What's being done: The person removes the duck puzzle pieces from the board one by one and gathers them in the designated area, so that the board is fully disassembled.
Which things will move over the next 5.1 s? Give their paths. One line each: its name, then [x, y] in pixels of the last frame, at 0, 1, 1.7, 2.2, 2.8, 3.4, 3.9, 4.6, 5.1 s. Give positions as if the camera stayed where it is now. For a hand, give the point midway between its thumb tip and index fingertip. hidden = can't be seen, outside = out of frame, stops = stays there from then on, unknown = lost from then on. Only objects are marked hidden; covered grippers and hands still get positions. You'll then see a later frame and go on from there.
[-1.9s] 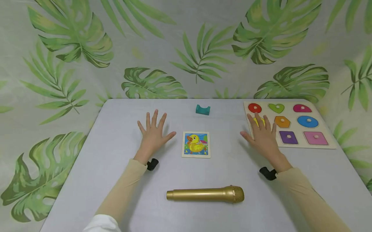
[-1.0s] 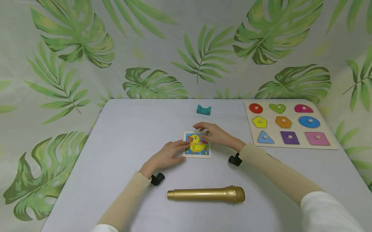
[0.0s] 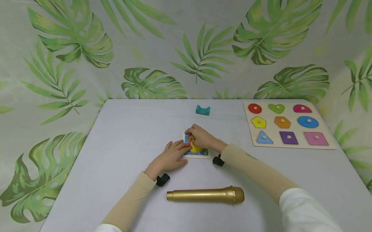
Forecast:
blue corner puzzle piece with duck beak: [188, 137] [207, 132] [214, 135] hidden hidden hidden hidden [215, 135] [215, 135]
puzzle piece with duck head: [196, 138] [196, 138] [196, 138] [196, 138] [196, 137] [196, 137] [208, 133] [223, 135] hidden
right hand: [192, 137] [210, 128] [216, 132] [204, 135] [197, 139] [198, 136] [209, 129] [225, 131] [217, 133]

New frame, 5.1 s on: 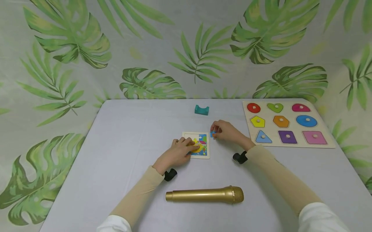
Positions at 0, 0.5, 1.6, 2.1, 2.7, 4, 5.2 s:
blue corner puzzle piece with green patch: [203, 137] [203, 138] [230, 133] [231, 135] [229, 134] [233, 135] [233, 135]
puzzle piece with duck tail and pink flower: [203, 144] [203, 144] [203, 144] [203, 144] [203, 144] [203, 143] [233, 143]
right hand: [216, 132] [206, 140] [231, 129] [235, 131] [225, 134] [205, 143] [235, 140]

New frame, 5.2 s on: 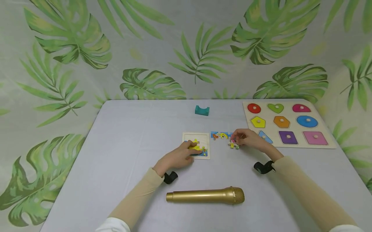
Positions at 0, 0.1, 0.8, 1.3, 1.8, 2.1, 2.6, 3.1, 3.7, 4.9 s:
yellow duck body puzzle piece: [196, 145] [196, 145] [196, 145] [196, 145] [196, 146] [196, 145] [205, 141] [225, 144] [224, 145] hidden
right hand: [235, 140] [236, 141] [234, 141] [210, 141] [199, 142] [198, 141] [208, 136] [227, 139] [226, 140] [194, 141]

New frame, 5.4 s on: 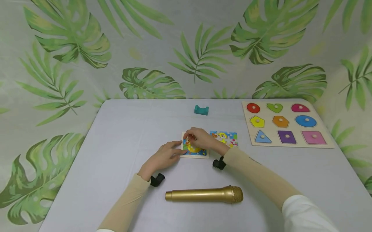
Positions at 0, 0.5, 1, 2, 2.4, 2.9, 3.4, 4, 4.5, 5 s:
blue and yellow duck chest puzzle piece: [187, 142] [197, 139] [213, 141] hidden hidden hidden hidden [213, 142] stops
blue corner puzzle piece with yellow tab: [203, 152] [203, 152] [203, 152] [203, 152] [203, 152] [203, 151] [210, 149] [236, 155] [234, 156] [234, 158]
right hand: [191, 140] [199, 136] [215, 138] [209, 141] [205, 146] [204, 147] [211, 144] [236, 149] [235, 150] [214, 146]

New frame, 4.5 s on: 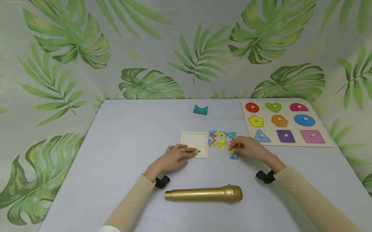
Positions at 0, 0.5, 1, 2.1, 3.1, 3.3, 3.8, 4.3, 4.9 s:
puzzle piece with duck belly and water: [196, 151] [196, 151] [194, 151] [205, 149] [222, 154] stops
left hand: [194, 157] [186, 157] [186, 157] [186, 156] [186, 157] [186, 157] [184, 157] stops
right hand: [234, 149] [214, 146] [198, 148] [206, 145] [223, 150] [220, 148] [199, 144] [190, 146] [193, 143]

